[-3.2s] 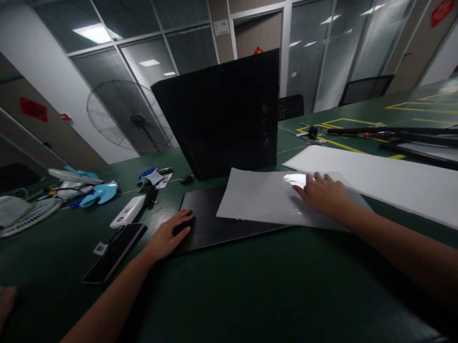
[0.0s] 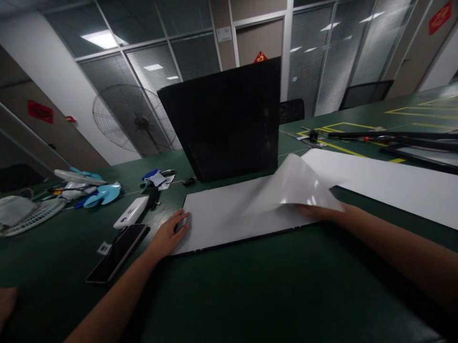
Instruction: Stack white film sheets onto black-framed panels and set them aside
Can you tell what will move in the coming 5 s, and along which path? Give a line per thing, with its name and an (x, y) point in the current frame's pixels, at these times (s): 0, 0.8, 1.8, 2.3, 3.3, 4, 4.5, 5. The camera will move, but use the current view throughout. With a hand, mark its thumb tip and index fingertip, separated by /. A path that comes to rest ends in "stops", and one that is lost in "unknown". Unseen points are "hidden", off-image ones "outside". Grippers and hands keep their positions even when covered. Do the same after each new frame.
frosted white film sheet: (297, 186) (271, 203) (240, 209) (203, 220) stops
opaque white film sheet: (383, 181) (383, 181) (383, 181) (377, 180) (289, 194) (270, 202) (249, 217) (244, 209)
left hand: (188, 224)/(189, 214) (188, 224)/(189, 214) (186, 225)/(189, 214) (186, 226)/(190, 214) (187, 225)/(189, 214) (187, 224)/(190, 214) (194, 232)/(189, 213) (192, 230)/(188, 213)
right hand: (293, 202)/(285, 195) (291, 192)/(296, 186) (283, 197)/(278, 195) (323, 180)/(329, 175) (276, 223)/(266, 218) (298, 189)/(307, 186) (285, 197)/(288, 192) (284, 196)/(283, 188)

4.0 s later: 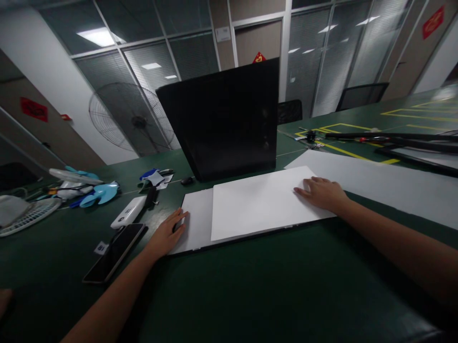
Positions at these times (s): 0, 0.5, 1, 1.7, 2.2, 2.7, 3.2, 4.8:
opaque white film sheet: (268, 202) (247, 216) (242, 209) (237, 209) stops
matte translucent white film sheet: (383, 183) (383, 183) (383, 183) (383, 183) (383, 183) (383, 183) (383, 183) (309, 171)
left hand: (185, 223)/(188, 213) (192, 231)/(187, 212) (191, 230)/(186, 213) (188, 223)/(186, 215) stops
right hand: (296, 188)/(305, 186) (283, 197)/(286, 192) (282, 195)/(281, 188) (283, 198)/(278, 193) (281, 212)/(272, 196) (284, 232)/(266, 210) (283, 229)/(267, 211) (295, 187)/(288, 179)

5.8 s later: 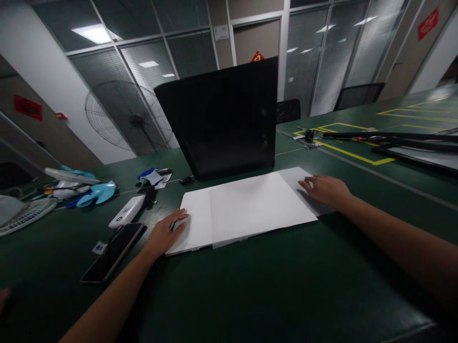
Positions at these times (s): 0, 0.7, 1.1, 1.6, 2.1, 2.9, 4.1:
matte translucent white film sheet: (268, 204) (243, 207) (239, 207) (238, 209) (235, 208) (236, 207) (234, 203)
left hand: (187, 223)/(188, 216) (188, 222)/(187, 213) (188, 222)/(187, 212) (186, 223)/(188, 215) (186, 224)/(189, 216) (186, 223)/(188, 216) (174, 226)/(184, 211)
right hand: (300, 182)/(305, 182) (283, 192)/(288, 187) (283, 190)/(285, 183) (284, 191)/(285, 186) (279, 235)/(261, 213) (275, 229)/(268, 227) (281, 219)/(273, 217)

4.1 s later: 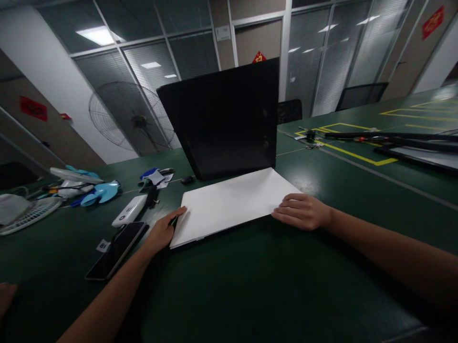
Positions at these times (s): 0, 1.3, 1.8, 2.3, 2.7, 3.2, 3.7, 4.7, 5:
black-framed panel: (236, 208) (244, 201) (315, 197) (384, 194) (379, 170) (349, 187) (307, 209) (237, 221) (232, 223)
glossy translucent film sheet: hidden hidden hidden (315, 186) (303, 167) (314, 174) (338, 189) stops
matte translucent white film sheet: (235, 203) (244, 193) (312, 185) (383, 177) (375, 159) (360, 164) (339, 169) stops
right hand: (281, 219)/(273, 217) (309, 196)/(297, 193) unknown

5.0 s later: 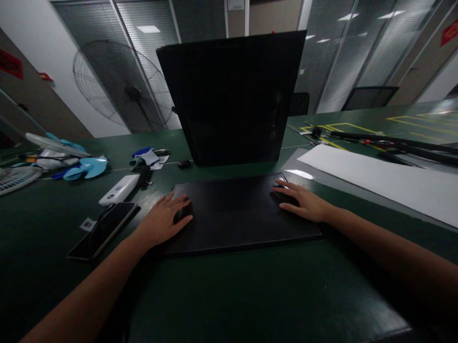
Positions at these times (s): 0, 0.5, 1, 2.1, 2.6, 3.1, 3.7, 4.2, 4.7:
black-framed panel: (230, 212) (234, 208) (243, 209) (249, 213) (250, 220) (250, 212) (253, 201) (250, 201) (252, 205)
frosted white film sheet: hidden hidden hidden hidden hidden hidden hidden (339, 173) (278, 201)
left hand: (193, 218)/(191, 202) (208, 259)/(218, 216) (209, 253)/(216, 213) (209, 253)/(214, 217) (211, 256)/(216, 215) (217, 250)/(218, 211) (196, 240)/(202, 205) (203, 230)/(207, 207) (191, 207)/(188, 197)
right hand: (283, 205)/(274, 189) (263, 176)/(263, 175) (269, 170)/(278, 176) (264, 174)/(268, 172) (266, 173)/(274, 181) (309, 163)/(309, 164) (325, 178)/(329, 173) (332, 172)/(337, 172) (277, 225)/(261, 207)

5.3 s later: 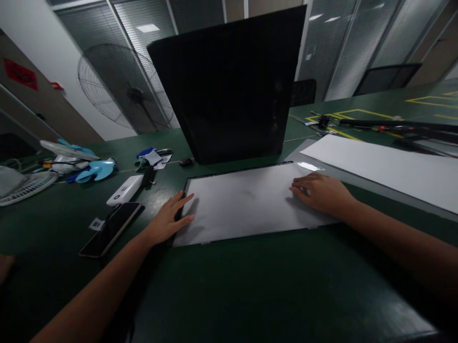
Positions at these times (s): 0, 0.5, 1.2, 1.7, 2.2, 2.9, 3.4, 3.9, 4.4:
glossy translucent film sheet: (361, 184) (361, 184) (313, 168) (312, 166) (392, 185) (289, 195) (281, 196) (248, 202) (242, 201)
frosted white film sheet: (249, 202) (244, 199) (238, 200) (238, 200) (238, 200) (238, 200) (238, 200) hidden hidden
left hand: (194, 217)/(191, 195) (190, 209)/(190, 200) (181, 204)/(182, 198) (182, 205)/(182, 197) (182, 206)/(183, 197) (183, 205)/(182, 196) (183, 206)/(183, 197) (187, 206)/(184, 196) (183, 206)/(184, 197)
right hand: (292, 190)/(292, 187) (306, 178)/(307, 178) (322, 169)/(331, 164) (320, 169)/(324, 166) (334, 161)/(338, 161) (274, 241)/(255, 216) (317, 173)/(320, 174) (291, 189)/(290, 182) (318, 170)/(319, 162)

